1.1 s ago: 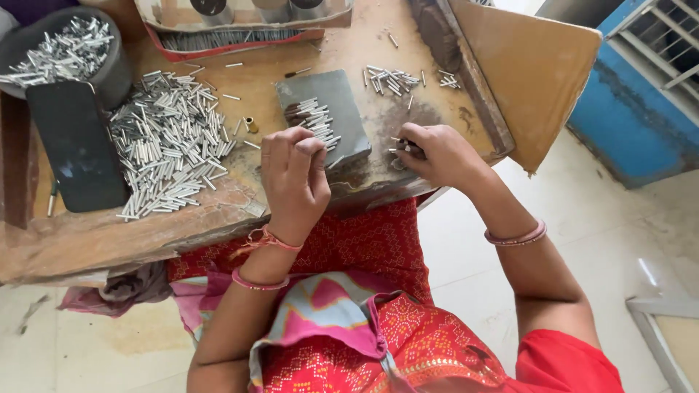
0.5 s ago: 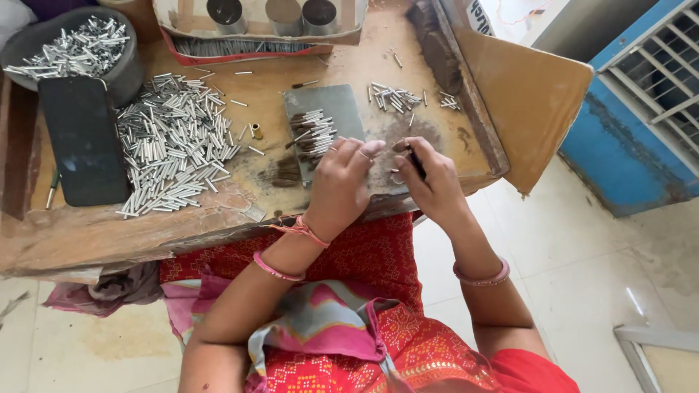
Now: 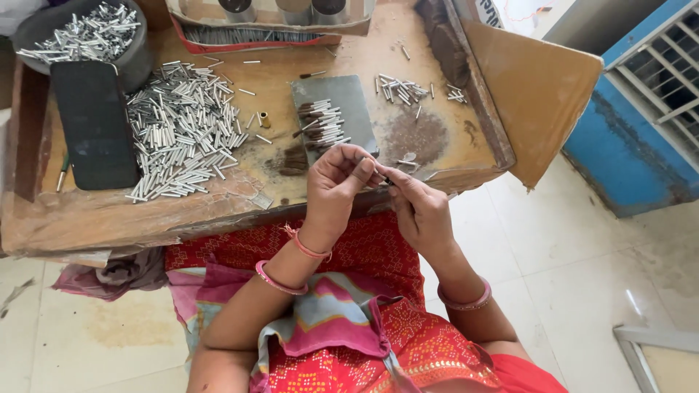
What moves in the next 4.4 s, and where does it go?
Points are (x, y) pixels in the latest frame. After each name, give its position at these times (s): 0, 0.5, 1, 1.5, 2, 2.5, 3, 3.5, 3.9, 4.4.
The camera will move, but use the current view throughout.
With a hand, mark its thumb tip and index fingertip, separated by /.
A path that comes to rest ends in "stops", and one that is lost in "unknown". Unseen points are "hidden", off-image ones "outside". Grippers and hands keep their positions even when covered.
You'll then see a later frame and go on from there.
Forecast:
small dark metal tool: (389, 181) (410, 215) (409, 220) (443, 187) (425, 184) (437, 166) (385, 196) (382, 207) (410, 226) (410, 230)
small silver tube: (379, 175) (381, 191) (384, 207) (385, 195) (382, 193) (379, 192) (375, 190) (382, 203) (387, 214) hidden
left hand: (367, 161)/(367, 161) (375, 187)/(374, 182) (375, 198)/(376, 196) (380, 202)/(380, 197) (380, 187)/(382, 179) (397, 201)/(398, 196) (366, 181)/(365, 178) (356, 181)/(352, 177) (379, 210)/(378, 204) (380, 221)/(376, 212)
right hand: (395, 184)/(384, 163) (390, 204)/(387, 194) (388, 211)/(396, 210) (443, 181)/(432, 191) (409, 185)/(411, 180) (431, 177)/(430, 149) (392, 197)/(381, 180) (387, 209)/(379, 195) (392, 215)/(398, 214) (387, 221)/(394, 220)

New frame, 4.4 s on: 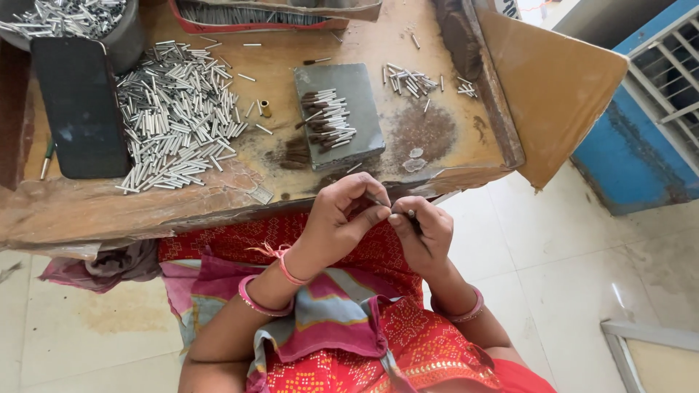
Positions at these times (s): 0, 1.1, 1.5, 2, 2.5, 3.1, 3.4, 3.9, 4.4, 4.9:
small dark metal tool: (414, 222) (428, 183) (395, 182) (403, 201) (412, 220) (419, 231) (418, 260) (419, 253) (393, 243) (380, 246)
small silver tube: hidden hidden (386, 174) hidden hidden (396, 215) (378, 212) (393, 229) (355, 192) (367, 196)
left hand: (385, 212)/(381, 203) (397, 172)/(394, 171) (376, 166)/(375, 164) (380, 184)/(377, 179) (386, 209)/(389, 203) (391, 217)/(388, 205) (371, 203)/(374, 205) (388, 216)/(387, 218) (353, 189)/(349, 189) (363, 193)/(359, 188)
right hand: (391, 212)/(398, 211) (405, 177)/(409, 175) (401, 183)/(393, 168) (394, 195)/(391, 168) (392, 209)/(399, 203) (395, 217)/(402, 216) (392, 243)/(398, 241) (391, 236)/(394, 236) (370, 238)/(378, 237) (361, 246)/(367, 240)

